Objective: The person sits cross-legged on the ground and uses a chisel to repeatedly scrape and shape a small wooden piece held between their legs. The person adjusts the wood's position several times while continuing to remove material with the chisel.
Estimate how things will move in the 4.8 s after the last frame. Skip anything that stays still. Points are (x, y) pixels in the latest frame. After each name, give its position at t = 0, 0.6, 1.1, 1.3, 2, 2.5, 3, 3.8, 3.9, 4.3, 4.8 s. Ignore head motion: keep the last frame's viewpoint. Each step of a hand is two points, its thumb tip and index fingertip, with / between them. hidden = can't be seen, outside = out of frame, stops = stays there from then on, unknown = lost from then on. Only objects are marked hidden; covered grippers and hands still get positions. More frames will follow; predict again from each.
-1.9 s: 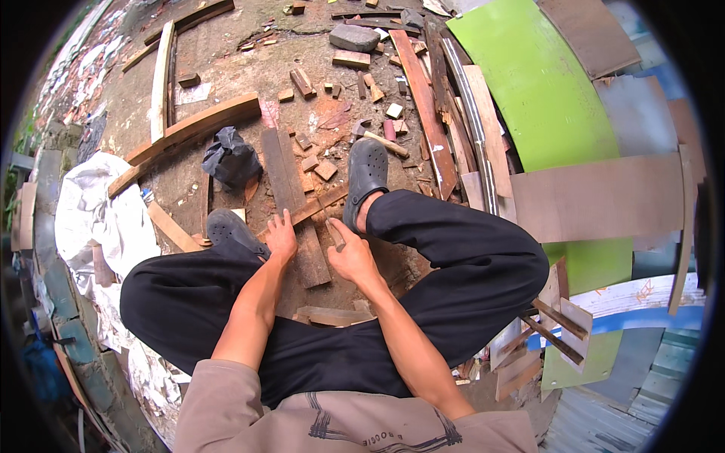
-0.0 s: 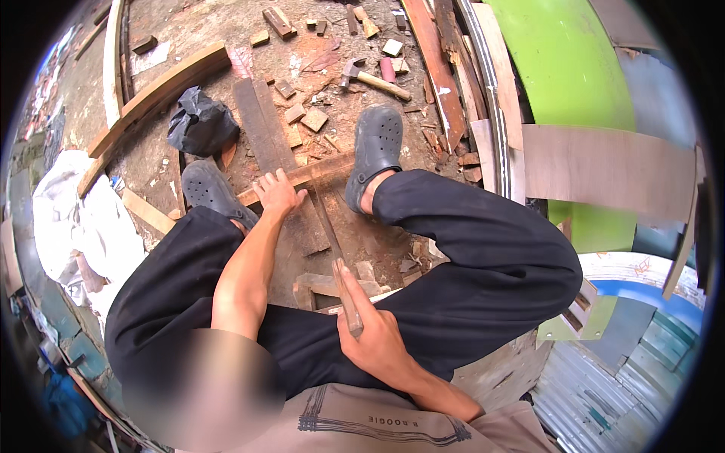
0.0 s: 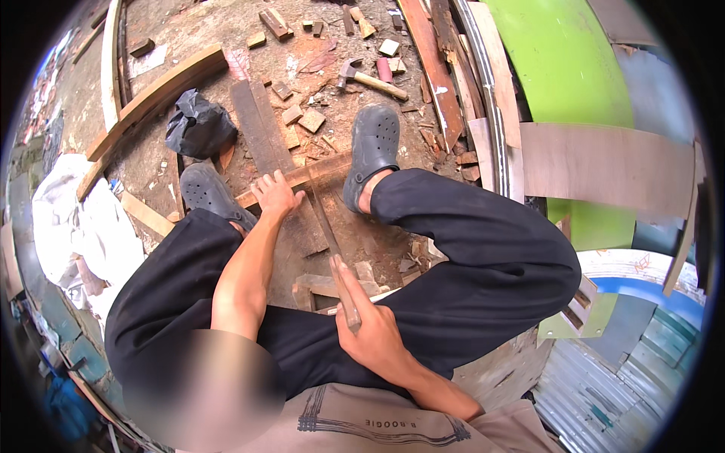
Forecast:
hand saw with wooden handle: (332, 242) (363, 231) (342, 241) (343, 242) (332, 236) (323, 201) (328, 223) (322, 190) (319, 190) (325, 206) (328, 210)
left hand: (302, 194)/(276, 173) (338, 204)/(339, 174) (309, 177)/(305, 159) (314, 175)/(310, 158) (301, 167)/(302, 163) (298, 168)/(297, 162) (299, 167)/(297, 162) (303, 166)/(302, 164) (304, 172)/(300, 167) (299, 165)/(299, 164) (297, 163)/(297, 159)
right hand: (341, 314)/(348, 262) (371, 290)/(380, 247) (361, 297)/(362, 258) (358, 302)/(360, 259) (347, 290)/(348, 243) (334, 253)/(340, 207) (337, 284)/(340, 236) (329, 240)/(332, 195) (329, 235)/(333, 192) (337, 269)/(338, 220) (343, 263)/(341, 219)

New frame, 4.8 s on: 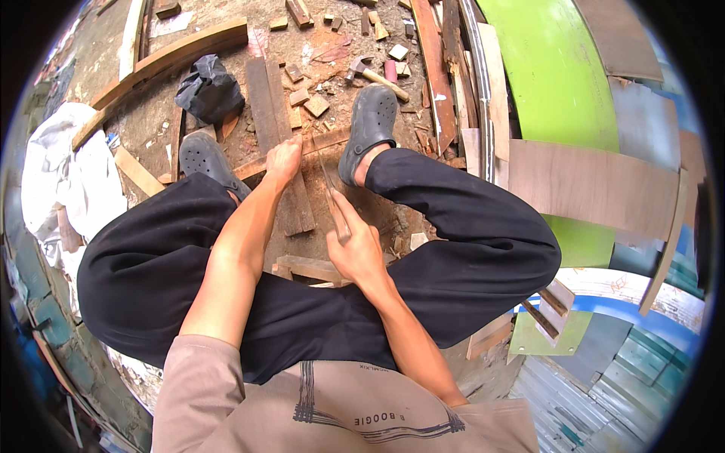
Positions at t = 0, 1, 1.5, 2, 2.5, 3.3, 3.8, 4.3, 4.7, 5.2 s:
hand saw with wooden handle: (326, 181) (331, 184) (324, 166) (331, 188) (333, 182) (327, 167) (320, 150) (343, 199) (339, 192) (326, 152)
right hand: (335, 235)/(337, 192) (344, 236)/(344, 196) (334, 220)/(336, 183) (339, 245)/(341, 200) (337, 233)/(341, 188) (333, 226)/(335, 186) (323, 200)/(325, 167) (348, 246)/(356, 200) (347, 244)/(346, 199) (332, 213)/(335, 177)

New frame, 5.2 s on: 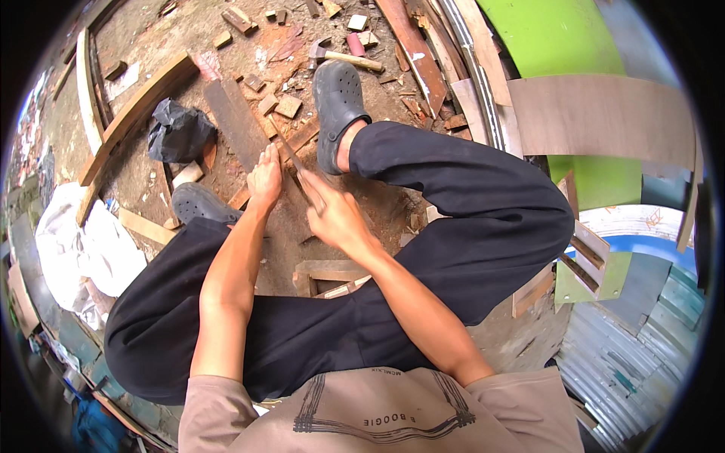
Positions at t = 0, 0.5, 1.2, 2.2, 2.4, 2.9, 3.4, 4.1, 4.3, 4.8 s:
hand saw with wooden handle: (296, 162) (303, 189) (300, 178) (304, 179) (304, 186) (320, 203) (290, 163) (313, 201) (294, 174) (310, 209)
left hand: (275, 165)/(272, 146) (276, 168)/(266, 148) (279, 165)/(273, 147) (282, 162)/(272, 145) (279, 164)/(269, 148) (282, 164)/(278, 145) (296, 174)/(276, 145) (303, 182)/(277, 149) (303, 181)/(278, 147) unknown
right hand: (320, 222)/(314, 183) (336, 246)/(324, 199) (325, 225)/(319, 184) (333, 225)/(320, 184) (333, 231)/(318, 187) (355, 252)/(340, 209) (316, 197)/(308, 163) (353, 248)/(335, 205) (320, 210)/(307, 171) (347, 257)/(328, 213)

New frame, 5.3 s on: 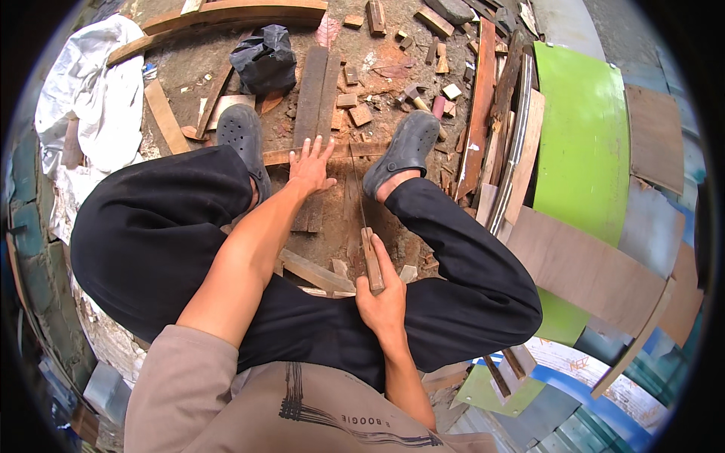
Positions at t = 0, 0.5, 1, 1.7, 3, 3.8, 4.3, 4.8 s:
hand saw with wooden handle: (364, 217) (367, 223) (366, 208) (366, 204) (359, 189) (356, 158) (357, 163) (388, 267)
right hand: (365, 277)/(375, 232) (366, 279)/(379, 233) (358, 264)/(374, 221) (357, 256)/(376, 215) (354, 243)/(365, 204) (351, 202)/(360, 174) (344, 212)/(358, 179) (392, 333)/(407, 291)

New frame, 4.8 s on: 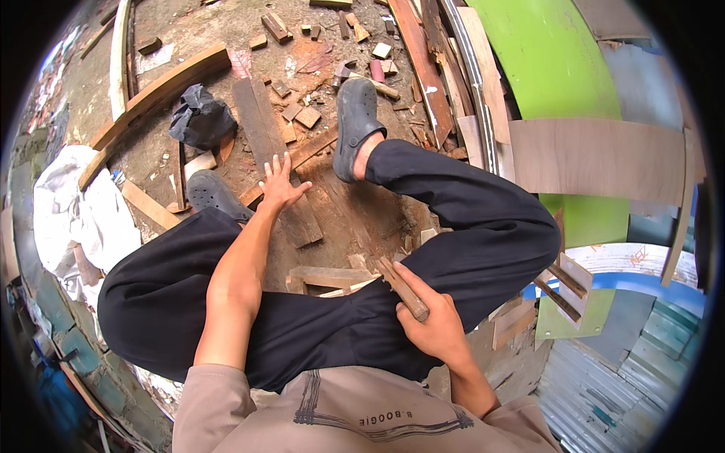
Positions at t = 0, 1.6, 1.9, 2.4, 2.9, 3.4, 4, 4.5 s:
hand saw with wooden handle: (369, 246) (394, 189) (388, 188) (383, 183) (383, 185) (388, 181) (383, 181) (380, 181)
wooden strip with one grey face: (283, 165) (289, 172) (284, 175) (287, 185) (289, 187) (284, 186) (271, 191) (273, 203)
left hand: (310, 187)/(287, 152) (313, 144)/(302, 139) (299, 176)/(286, 159) (307, 198)/(299, 176) (294, 196)/(280, 175) (280, 203)/(272, 181) (262, 197)/(262, 183) (274, 210)/(270, 192)
right hand: (402, 309)/(399, 261) (418, 247)/(424, 213) (411, 242)/(415, 211) (408, 236)/(411, 203) (404, 237)/(408, 205) (404, 235)/(412, 199) (401, 234)/(407, 198) (401, 234)/(405, 199)

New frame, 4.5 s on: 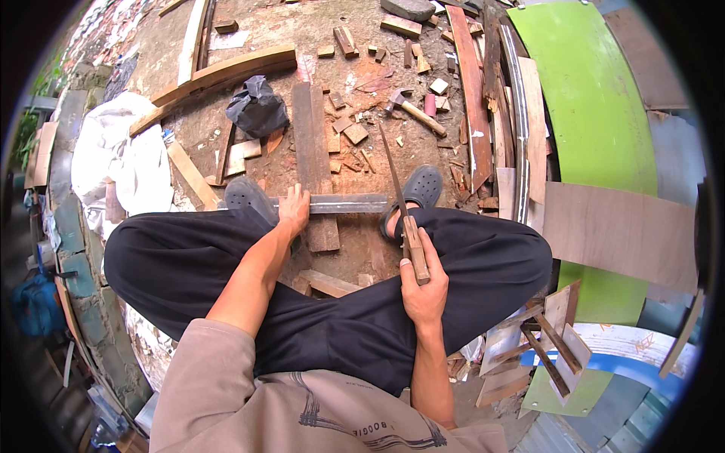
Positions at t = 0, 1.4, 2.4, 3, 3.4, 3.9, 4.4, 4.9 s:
hand saw with wooden handle: (402, 206) (401, 206) (396, 205) (391, 208) (388, 204) (380, 202) (380, 206) (357, 210)
wooden strip with one grey face: (305, 204) (304, 190) (298, 187) (299, 189) (296, 175) (297, 180) (298, 190) (304, 181)
left hand: (304, 211)/(305, 194) (311, 201)/(302, 181) (307, 200)/(299, 166) (311, 200)/(306, 173) (305, 175)/(295, 163) (306, 189)/(301, 169) (312, 201)/(303, 172) (316, 187)/(308, 157)
right hand: (408, 261)/(421, 229) (407, 260)/(421, 227) (402, 261)/(416, 229) (399, 259)/(411, 229) (398, 256)/(410, 224) (394, 254)/(404, 222) (393, 257)/(403, 224) (368, 258)/(378, 225)

